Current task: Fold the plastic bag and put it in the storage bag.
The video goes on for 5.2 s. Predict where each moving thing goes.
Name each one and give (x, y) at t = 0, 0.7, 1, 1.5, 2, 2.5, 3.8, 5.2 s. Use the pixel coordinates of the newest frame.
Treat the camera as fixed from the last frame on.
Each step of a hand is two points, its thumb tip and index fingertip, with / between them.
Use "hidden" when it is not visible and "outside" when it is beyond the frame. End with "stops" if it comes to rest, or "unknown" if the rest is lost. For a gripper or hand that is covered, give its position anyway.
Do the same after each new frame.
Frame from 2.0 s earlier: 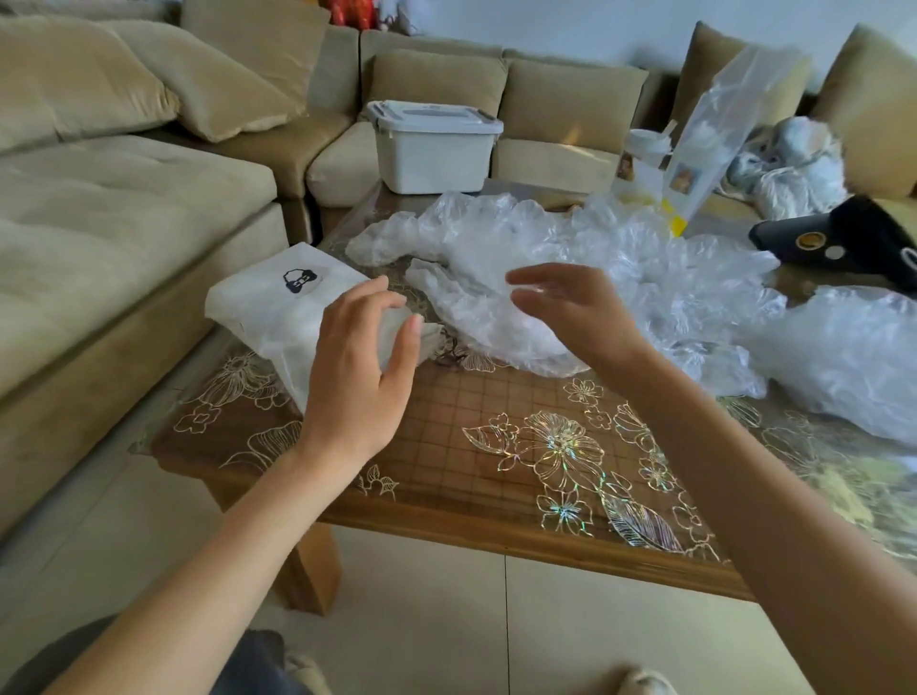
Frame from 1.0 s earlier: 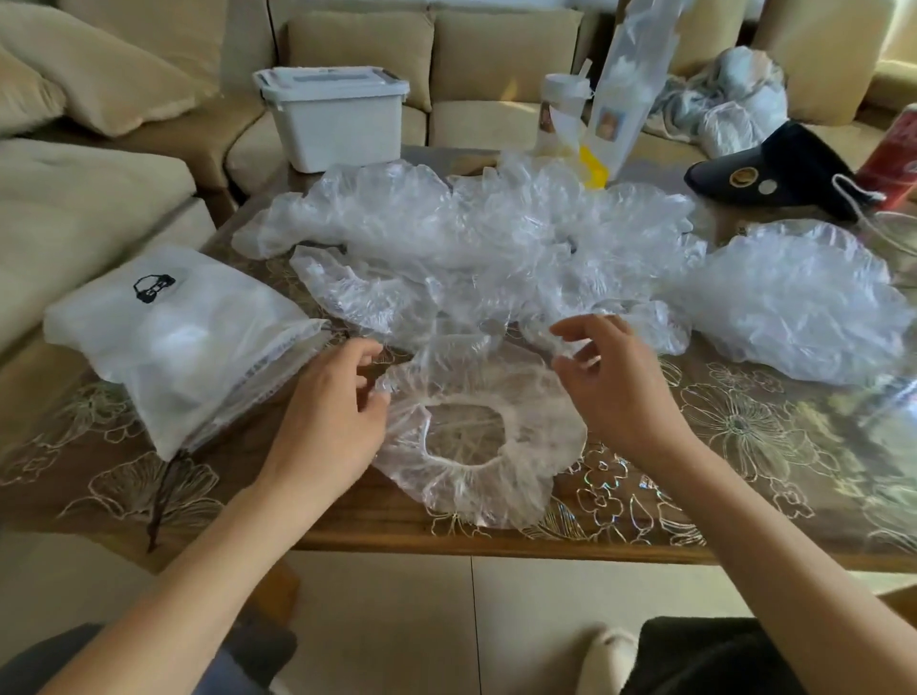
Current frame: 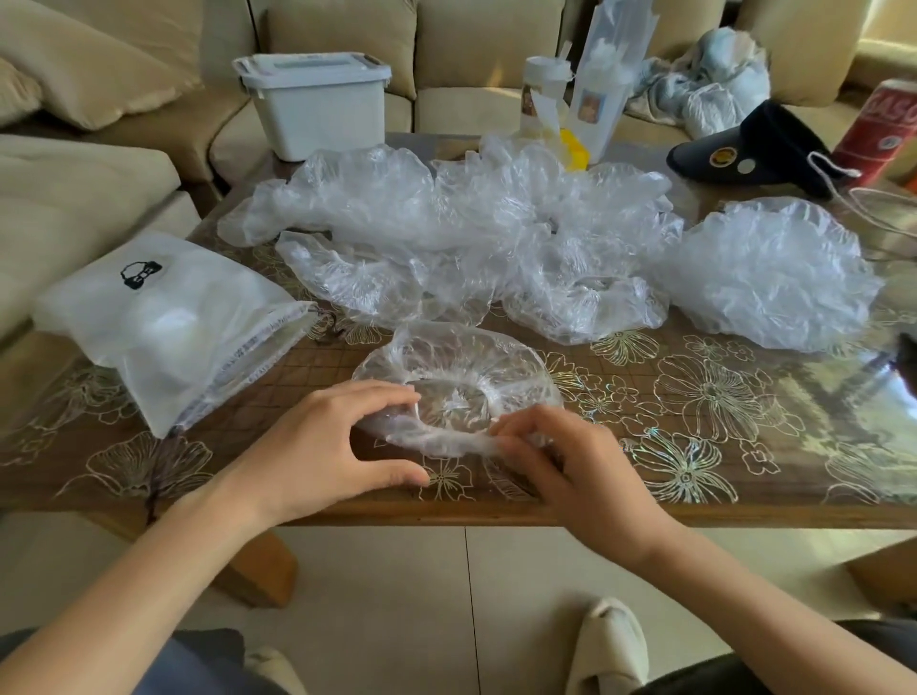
clear elastic plastic bag: (456, 390) (464, 407) (459, 396) (450, 382) (431, 454) (410, 454) (433, 565) (442, 463)
left hand: (438, 483)/(441, 391) (411, 396)/(406, 414) (399, 360)/(379, 381) (394, 317)/(410, 370) (365, 340)/(372, 392) (346, 342)/(338, 367) (375, 376)/(378, 418) (396, 399)/(397, 394)
right hand: (496, 441)/(497, 453) (531, 429)/(555, 447) (527, 363)/(554, 406) (534, 353)/(530, 333) (486, 505)/(469, 497) (523, 543)/(503, 535) (393, 537)/(383, 548) (453, 402)/(433, 401)

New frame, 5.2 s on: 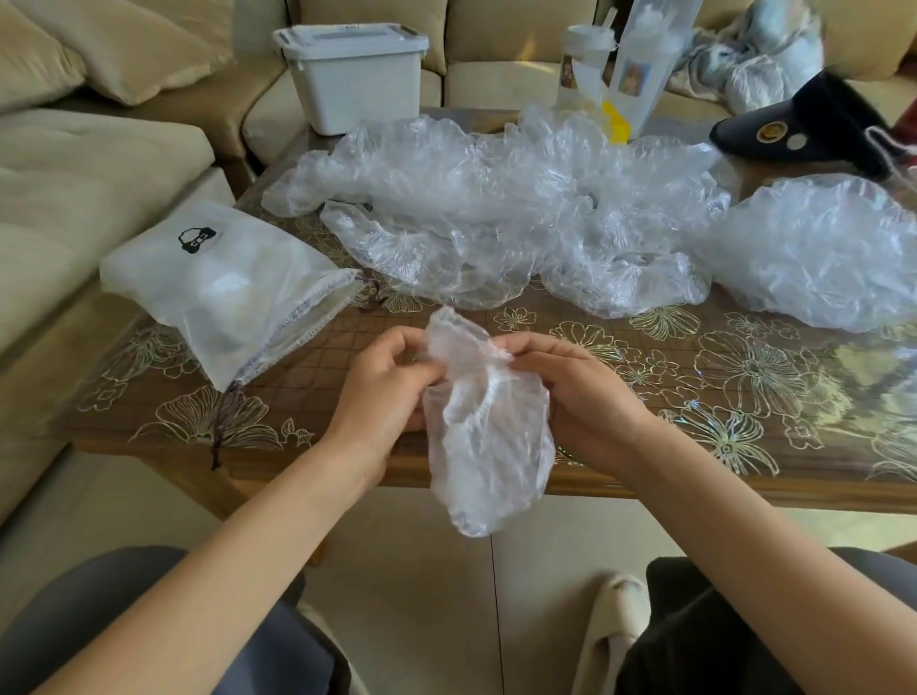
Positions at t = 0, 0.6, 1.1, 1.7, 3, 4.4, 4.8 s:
white drawstring storage bag: (229, 287) (229, 287) (229, 287) (229, 287) (229, 287) (196, 265) (227, 278)
clear elastic plastic bag: (484, 426) (484, 427) (458, 380) (455, 363) (405, 368) (280, 307) hidden
left hand: (443, 361)/(446, 355) (488, 406)/(490, 398) (445, 358)/(460, 351) (451, 372)/(463, 346) (390, 360)/(399, 341) (235, 334)/(230, 238) (281, 321)/(303, 286)
right hand: (498, 367)/(484, 361) (525, 354)/(495, 350) (473, 433)/(474, 420) (447, 397)/(482, 416) (476, 362)/(440, 357) (289, 339)/(288, 346) (283, 321)/(263, 323)

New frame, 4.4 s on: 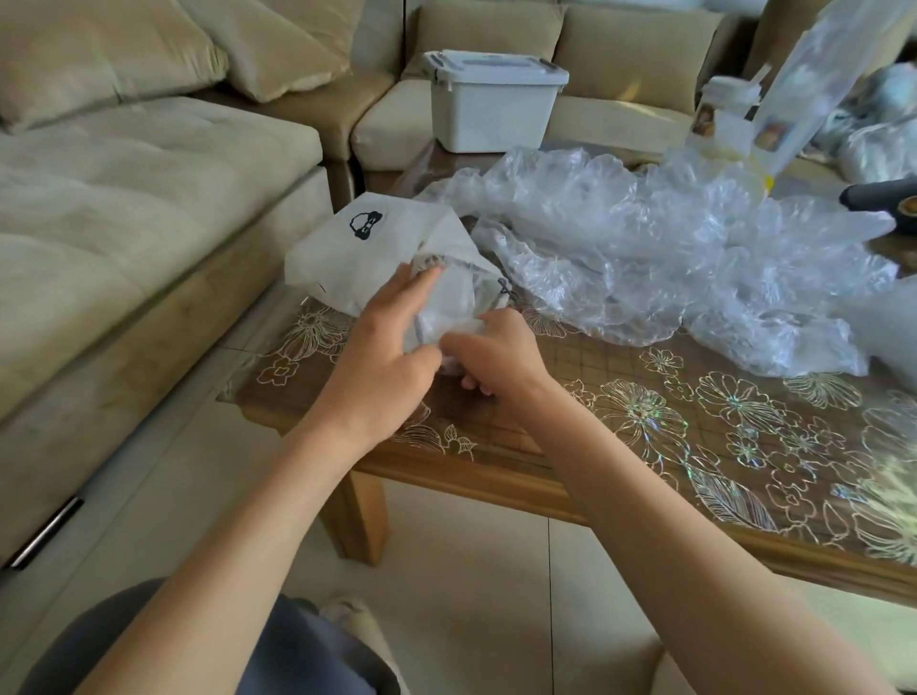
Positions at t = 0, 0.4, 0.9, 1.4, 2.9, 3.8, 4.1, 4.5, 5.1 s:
white drawstring storage bag: (387, 265) (411, 281) (406, 274) (410, 285) stops
clear elastic plastic bag: (609, 301) (609, 301) (609, 301) (645, 379) (636, 422) (624, 420) (633, 411) (619, 372) (610, 373)
left hand: (426, 336)/(440, 246) (468, 331)/(484, 299) (493, 343)/(482, 312) (592, 411)/(598, 402) (626, 372)/(658, 342) (610, 493)/(597, 445) (624, 439)/(604, 429) (583, 331)/(573, 358) (601, 323)/(570, 343)
right hand: (452, 347)/(453, 354) (457, 329)/(443, 329) (620, 349)/(616, 321) (747, 438)/(717, 428) (758, 367)/(744, 339) (705, 524)/(674, 456) (737, 525)/(679, 437) (716, 365)/(720, 406) (728, 370)/(716, 348)

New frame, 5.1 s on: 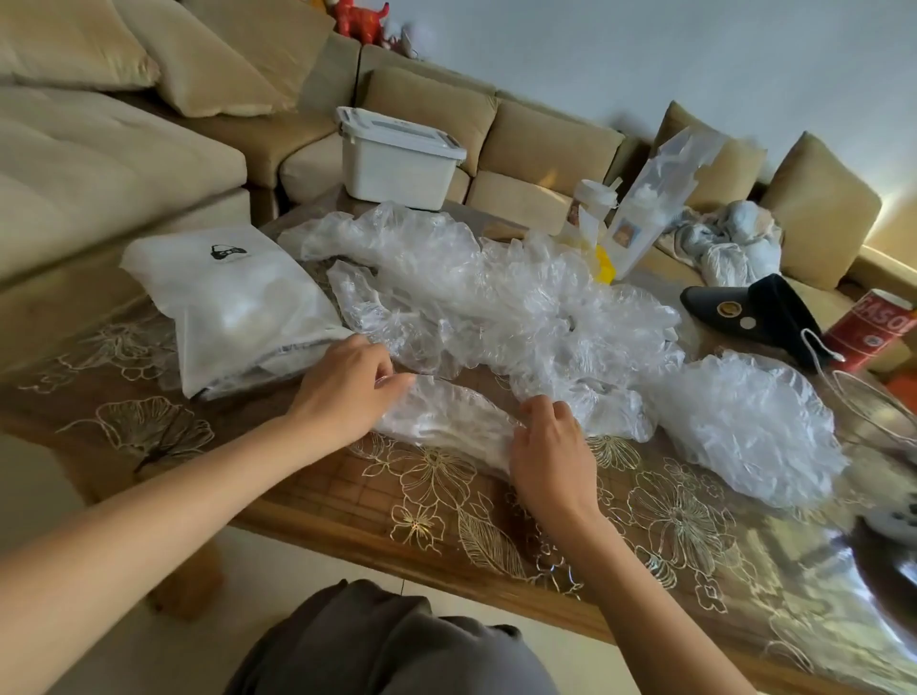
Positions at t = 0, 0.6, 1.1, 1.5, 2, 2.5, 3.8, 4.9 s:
clear elastic plastic bag: (447, 420) (459, 449) (453, 442) (444, 434) (439, 425) (426, 408) (444, 375) (449, 376)
left hand: (415, 368)/(386, 383) (435, 286)/(423, 327) (427, 362)/(428, 352) (441, 363)/(422, 329) (411, 336)/(418, 337) (443, 380)/(452, 374) (461, 393)/(475, 357) (441, 353)/(446, 356)
right hand: (527, 424)/(524, 403) (441, 401)/(443, 408) (455, 377)/(447, 389) (460, 368)/(449, 372) (478, 373)/(455, 370) (478, 366)/(452, 336) (426, 396)/(451, 421) (473, 393)/(470, 400)

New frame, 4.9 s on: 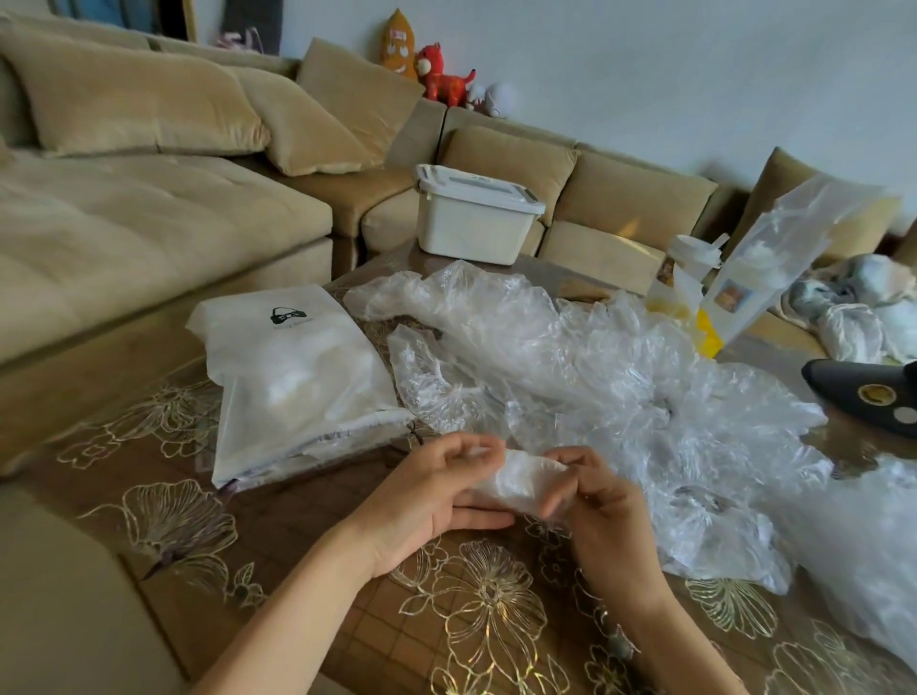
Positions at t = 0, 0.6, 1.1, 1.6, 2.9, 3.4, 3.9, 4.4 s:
white drawstring storage bag: (297, 381) (297, 381) (294, 357) (270, 345) (289, 372) stops
clear elastic plastic bag: (516, 481) (434, 441) (319, 468) hidden hidden hidden hidden hidden
clear elastic plastic bag: (444, 390) (444, 390) (444, 390) (444, 390) (485, 486) (499, 527) (515, 552) (529, 595)
crumpled clear plastic bag: (716, 537) (716, 537) (716, 537) (716, 537) (716, 537) (716, 537) (753, 582) (645, 569)
left hand: (508, 456)/(513, 453) (421, 408)/(434, 393) (286, 395)/(318, 344) (289, 400)/(330, 345) (476, 566)/(500, 435) (456, 561)/(486, 531) (508, 624)/(503, 617) (540, 668)/(538, 593)
right hand: (544, 499)/(543, 523) (416, 417)/(427, 418) (333, 465)/(329, 475) (289, 423)/(289, 426) (505, 533)/(497, 487) (576, 576)/(613, 541) (890, 629)/(899, 624) (790, 591)/(786, 582)

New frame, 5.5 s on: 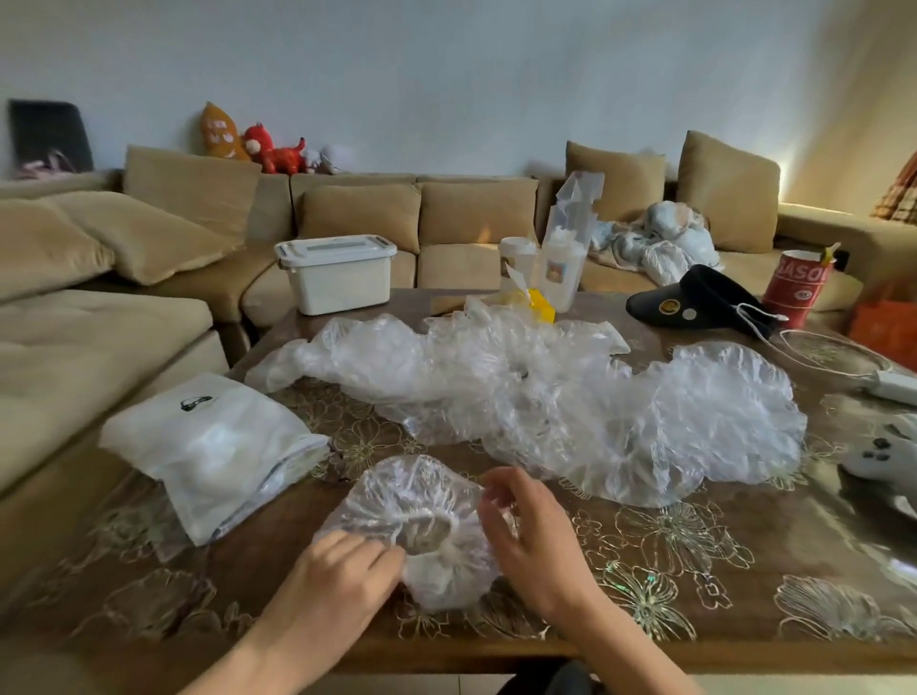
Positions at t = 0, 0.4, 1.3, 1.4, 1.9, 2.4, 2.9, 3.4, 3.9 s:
clear elastic plastic bag: (418, 527) (424, 526) (420, 495) (420, 496) (401, 548) (410, 528) (398, 514) (389, 508) (386, 474)
left hand: (400, 562)/(396, 576) (436, 633)/(438, 517) (368, 477)/(348, 490) (366, 480)/(348, 504) (382, 442)/(384, 468) (413, 457)/(422, 468) (416, 476)/(444, 475) (401, 488)/(412, 495) (385, 476)/(396, 462)
right hand: (476, 493)/(477, 479) (467, 553)/(465, 558) (474, 451)/(490, 462) (481, 457)/(492, 452) (421, 433)/(424, 399) (397, 476)/(395, 472) (438, 479)/(411, 477) (452, 485)/(428, 446) (369, 512)/(366, 519)

